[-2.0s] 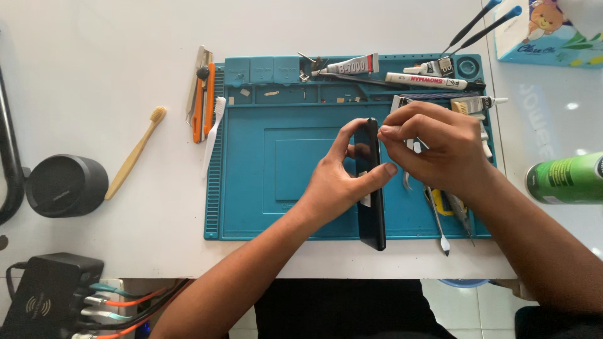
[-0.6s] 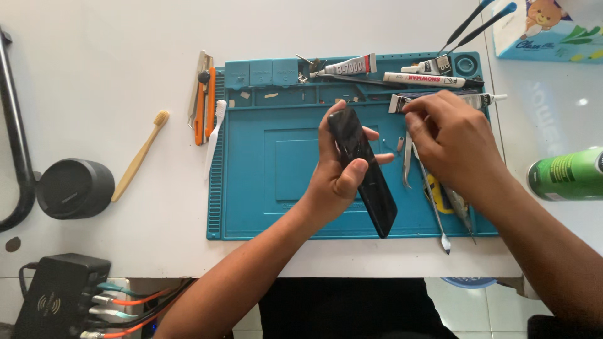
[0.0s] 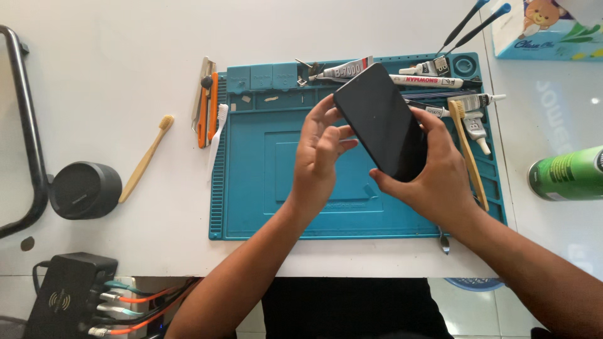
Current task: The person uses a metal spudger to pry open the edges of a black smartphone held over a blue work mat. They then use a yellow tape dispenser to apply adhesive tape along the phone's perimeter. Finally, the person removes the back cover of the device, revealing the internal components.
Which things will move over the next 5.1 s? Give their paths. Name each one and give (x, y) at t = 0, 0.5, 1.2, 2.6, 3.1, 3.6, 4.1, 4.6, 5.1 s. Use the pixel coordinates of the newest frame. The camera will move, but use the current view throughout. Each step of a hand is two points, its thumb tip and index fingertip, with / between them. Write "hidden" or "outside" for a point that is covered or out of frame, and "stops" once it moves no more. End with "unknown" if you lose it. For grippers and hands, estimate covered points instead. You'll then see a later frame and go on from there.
black smartphone: (383, 122) (377, 130) (369, 140) (377, 137) (393, 127) (384, 147) (366, 146) (369, 144) (359, 146)
left hand: (332, 128)/(335, 98) (334, 124)/(336, 121) (330, 136)/(337, 133) (314, 129)/(324, 114) (265, 150)/(261, 145) (386, 176)/(357, 76) (358, 141)/(336, 65) (367, 143)/(346, 71) (365, 153)/(339, 74)
right hand: (373, 173)/(410, 111) (371, 181)/(411, 117) (366, 187)/(400, 126) (370, 181)/(407, 124) (384, 172)/(426, 111) (370, 198)/(403, 130) (378, 190)/(377, 132) (371, 206)/(377, 137) (357, 207)/(371, 139)

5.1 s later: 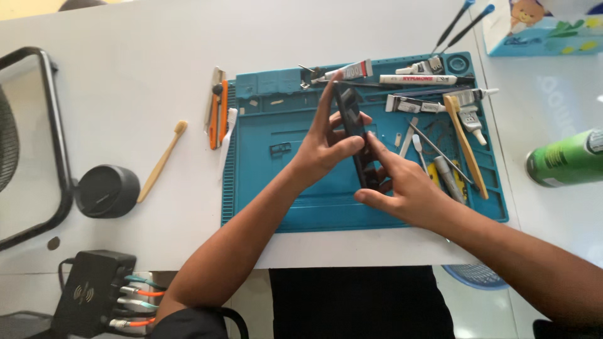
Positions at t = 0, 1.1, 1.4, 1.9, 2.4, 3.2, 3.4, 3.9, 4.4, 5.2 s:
black smartphone: (358, 139) (351, 131) stops
yellow and black pry card: (445, 176) (445, 176) (445, 176) (452, 178) (456, 177) (378, 84) (373, 86) (385, 89) (377, 87) (380, 84)
gray pointed tool: (449, 180) (454, 185) (443, 196) stops
left hand: (364, 144)/(338, 74) (355, 121)/(338, 71) (353, 120)/(337, 71) (354, 120)/(338, 71) (355, 120)/(339, 73) (355, 126)/(329, 67) (355, 130)/(333, 72) (359, 134)/(328, 71) stops
right hand: (359, 197)/(371, 134) (469, 191)/(463, 176) (465, 196)/(459, 164) (462, 204)/(462, 163) (465, 175)/(472, 170) (372, 96)/(371, 71) (361, 103)/(361, 80) (376, 94)/(375, 81) (379, 88)/(373, 84) (359, 89)/(365, 81)

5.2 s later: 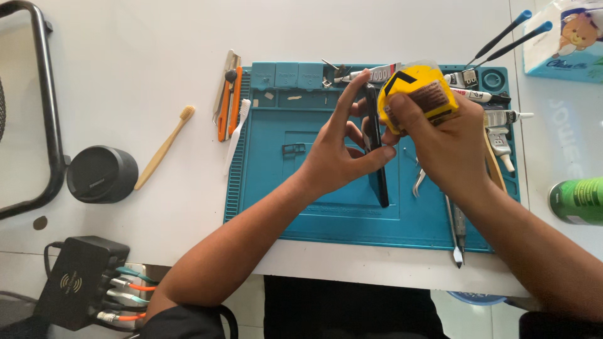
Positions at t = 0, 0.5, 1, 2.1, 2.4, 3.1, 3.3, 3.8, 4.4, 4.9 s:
black smartphone: (376, 144) (375, 143) (376, 145) (377, 144) (378, 144) (378, 151) (376, 148) (372, 123) (358, 118) (349, 131)
yellow and black pry card: (417, 96) (417, 98) (426, 96) (423, 97) (421, 100) (420, 136) (414, 152) (407, 135) (396, 165) (388, 192)
left hand: (388, 150)/(363, 77) (391, 150)/(362, 78) (393, 153)/(365, 80) (395, 157)/(369, 79) (395, 155)/(369, 77) (384, 150)/(369, 84) (382, 138)/(365, 78) (381, 100)/(366, 51) (361, 91)/(341, 50) (347, 95)/(332, 64)
right hand: (394, 101)/(399, 90) (389, 108)/(397, 94) (397, 103)/(398, 100) (392, 106)/(399, 100) (391, 108)/(394, 104) (391, 150)/(394, 136) (386, 163)/(390, 157) (378, 147)/(387, 148) (372, 173)/(377, 168) (368, 191)/(367, 192)

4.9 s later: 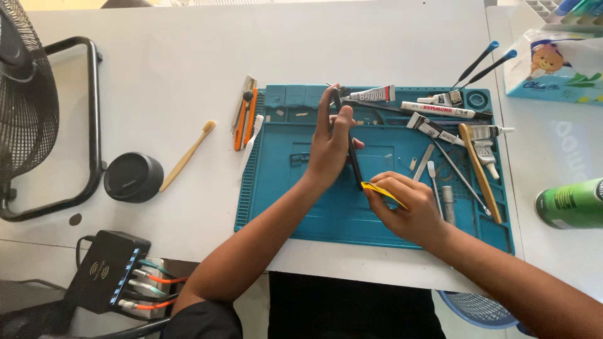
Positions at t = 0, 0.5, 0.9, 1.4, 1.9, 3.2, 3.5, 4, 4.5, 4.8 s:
black smartphone: (350, 141) (347, 149) (347, 149) (347, 155) (360, 183) (376, 135) (377, 131) (385, 129) stops
yellow and black pry card: (383, 194) (377, 208) (379, 205) (383, 214) (401, 221) (418, 132) (426, 123) (436, 115) stops
left hand: (346, 110)/(335, 86) (333, 111)/(339, 101) (333, 112)/(340, 108) (335, 110)/(347, 111) (356, 121)/(361, 127) (394, 158)/(391, 111) (399, 158)/(391, 108) (406, 149)/(402, 102) (410, 153)/(407, 100) (410, 155)/(403, 100)
right hand: (366, 193)/(365, 194) (365, 201)/(360, 195) (365, 199)/(360, 194) (368, 214)/(364, 206) (381, 221)/(363, 175) (394, 192)/(392, 94) (404, 132)/(402, 122) (406, 120)/(406, 129) (409, 124)/(417, 131) (405, 126)/(412, 120)

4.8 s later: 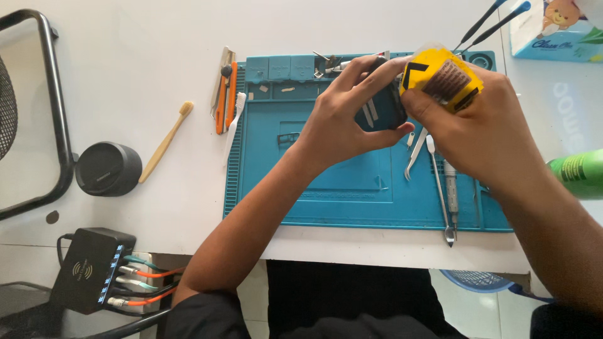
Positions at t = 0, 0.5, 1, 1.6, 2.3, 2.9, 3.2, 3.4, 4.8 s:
yellow and black pry card: (440, 81) (435, 80) (437, 80) (440, 84) (442, 92) (447, 106) (437, 111) (436, 115) (401, 134)
left hand: (409, 129)/(401, 65) (406, 129)/(393, 64) (408, 128)/(399, 62) (408, 132)/(401, 67) (410, 132)/(405, 72) (415, 134)/(414, 76) (409, 128)/(405, 71) (412, 127)/(405, 69) (392, 111)/(390, 49)
right hand: (404, 97)/(412, 89) (408, 84)/(399, 88) (402, 95)/(412, 92) (404, 100)/(413, 98) (405, 110)/(410, 112) (412, 117)/(418, 103) (406, 114)/(405, 110) (407, 115)/(406, 108) (379, 130)/(380, 125)

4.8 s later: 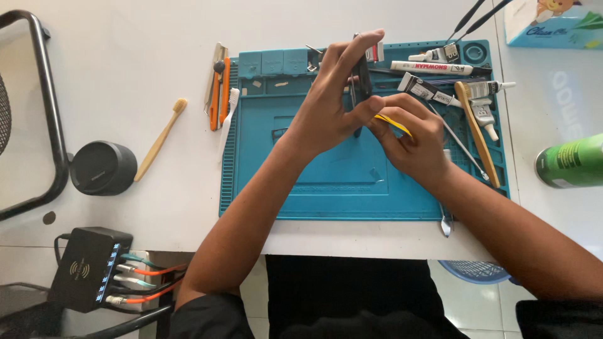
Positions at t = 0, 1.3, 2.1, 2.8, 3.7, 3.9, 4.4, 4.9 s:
black smartphone: (361, 87) (364, 124) (353, 124) (346, 125) (337, 117) (333, 118) (347, 131) (390, 120)
yellow and black pry card: (393, 125) (401, 127) (384, 167) (375, 179) (365, 172) (365, 171) (385, 170) (385, 170)
left hand: (381, 100)/(378, 38) (372, 85)/(373, 55) (343, 72)/(347, 46) (322, 67)/(337, 48) (307, 64)/(333, 62) (301, 60)/(330, 64) (380, 98)/(381, 69) (427, 142)/(406, 66)
right hand: (371, 122)/(372, 116) (371, 135)/(374, 132) (363, 175)/(365, 163) (361, 176)/(366, 175) (367, 173)/(360, 162) (370, 172)/(359, 163) (384, 164)/(388, 121) (431, 133)/(400, 105)

